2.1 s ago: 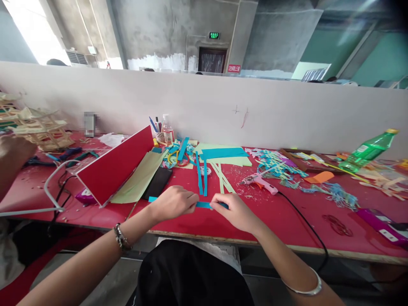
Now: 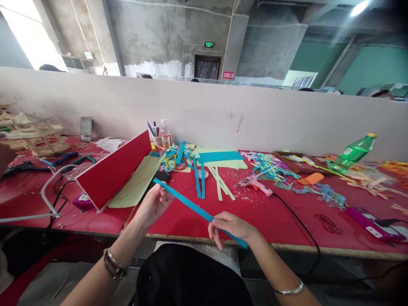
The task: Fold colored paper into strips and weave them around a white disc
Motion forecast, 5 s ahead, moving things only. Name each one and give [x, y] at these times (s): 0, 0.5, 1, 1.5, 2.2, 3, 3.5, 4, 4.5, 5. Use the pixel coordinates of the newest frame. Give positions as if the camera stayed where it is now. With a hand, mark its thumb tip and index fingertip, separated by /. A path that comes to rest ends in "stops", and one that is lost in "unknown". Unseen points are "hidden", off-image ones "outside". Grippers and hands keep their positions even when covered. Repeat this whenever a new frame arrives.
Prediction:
blue paper strip: [199, 211] [197, 227] [204, 234] [206, 225] [200, 235] [193, 241] [196, 237] [198, 230] [200, 232] [206, 229]
left hand: [162, 187]/[167, 188] [184, 183]/[183, 191] [202, 185]/[199, 186] [207, 173]/[205, 180] [208, 179]/[205, 184] [203, 174]/[202, 183] [200, 175]/[198, 182] [204, 174]/[203, 183] [203, 174]/[204, 182] [200, 172]/[201, 182]
right hand: [212, 221]/[211, 239] [206, 232]/[203, 251] [198, 177]/[197, 176] [204, 168]/[203, 171] [204, 174]/[201, 177] [201, 176]/[201, 180] [200, 176]/[202, 183] [205, 171]/[206, 180] [202, 175]/[202, 180] [202, 175]/[204, 182]

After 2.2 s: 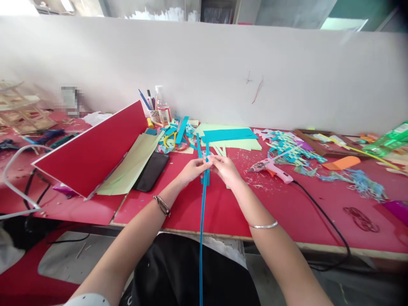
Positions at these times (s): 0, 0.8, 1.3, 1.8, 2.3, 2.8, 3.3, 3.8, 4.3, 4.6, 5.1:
blue paper strip: [202, 228] [194, 234] [198, 229] [200, 222] [202, 225] [210, 221] [201, 216] [200, 207] [205, 203] [203, 201] [209, 194]
left hand: [213, 163]/[210, 169] [207, 157]/[206, 167] [204, 157]/[201, 166] [209, 157]/[207, 168] [207, 156]/[208, 166] [204, 154]/[205, 166] [206, 156]/[205, 169] [209, 157]/[208, 170] [203, 154]/[203, 166] [208, 157]/[208, 170] [205, 155]/[205, 168]
right hand: [209, 156]/[205, 159] [205, 159]/[205, 164] [204, 160]/[206, 167] [211, 153]/[211, 163] [206, 157]/[206, 163] [206, 158]/[208, 165] [206, 158]/[209, 165] [211, 154]/[213, 164] stops

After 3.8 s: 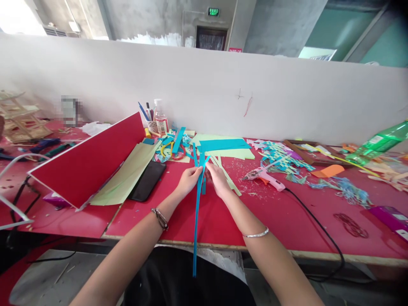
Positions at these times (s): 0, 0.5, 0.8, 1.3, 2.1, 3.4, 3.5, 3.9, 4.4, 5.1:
blue paper strip: [196, 217] [201, 212] [200, 210] [206, 203] [194, 196] [199, 187] [198, 187] [198, 185] [197, 183] [196, 180]

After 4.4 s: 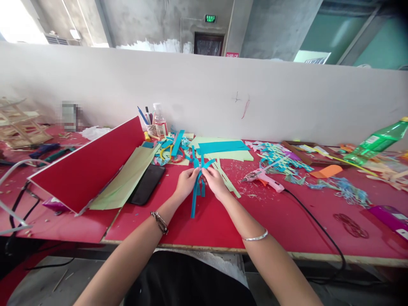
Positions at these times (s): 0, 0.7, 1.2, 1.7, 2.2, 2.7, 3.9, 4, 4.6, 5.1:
blue paper strip: [196, 185] [195, 183] [196, 180] [198, 178] [198, 172] [197, 167] [195, 164] stops

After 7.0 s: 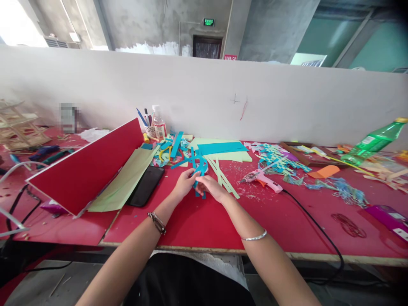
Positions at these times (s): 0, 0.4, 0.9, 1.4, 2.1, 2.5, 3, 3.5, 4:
blue paper strip: [193, 162] [193, 161] [195, 163] [205, 169] [202, 166] [205, 190] [214, 197] [203, 206] [197, 206]
narrow blue paper strip: hidden hidden [215, 174] [254, 101] [216, 145] hidden hidden hidden hidden
left hand: [202, 172]/[199, 178] [206, 176]/[204, 181] [200, 171]/[202, 181] [214, 193]/[208, 199] [210, 190]/[205, 196] [205, 198]/[209, 207] [197, 202]/[192, 220] [193, 209]/[189, 218] [198, 211]/[193, 205]
right hand: [195, 178]/[198, 189] [207, 165]/[202, 169] [219, 156]/[213, 157] [241, 122]/[237, 118] [217, 164]/[202, 158] [215, 192]/[213, 196] [236, 181]/[242, 194] [211, 211]/[210, 198] [204, 209]/[205, 215]

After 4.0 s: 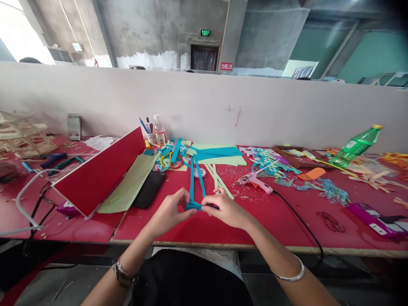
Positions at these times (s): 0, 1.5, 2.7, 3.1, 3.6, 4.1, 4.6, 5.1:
blue paper strip: [195, 206] [198, 197] [191, 191] [180, 195] [172, 191] stops
left hand: [196, 209]/[192, 205] [183, 197]/[184, 206] [169, 196]/[170, 204] [158, 196]/[160, 196] [174, 212]/[179, 202] [178, 204]/[181, 194] [197, 181]/[188, 156] [205, 178]/[206, 180]
right hand: [201, 208]/[202, 213] [208, 206]/[208, 210] [219, 189]/[217, 193] [205, 185]/[204, 189] [191, 173]/[190, 172] [199, 172]/[197, 168] [199, 169]/[196, 159] [210, 165]/[210, 160]

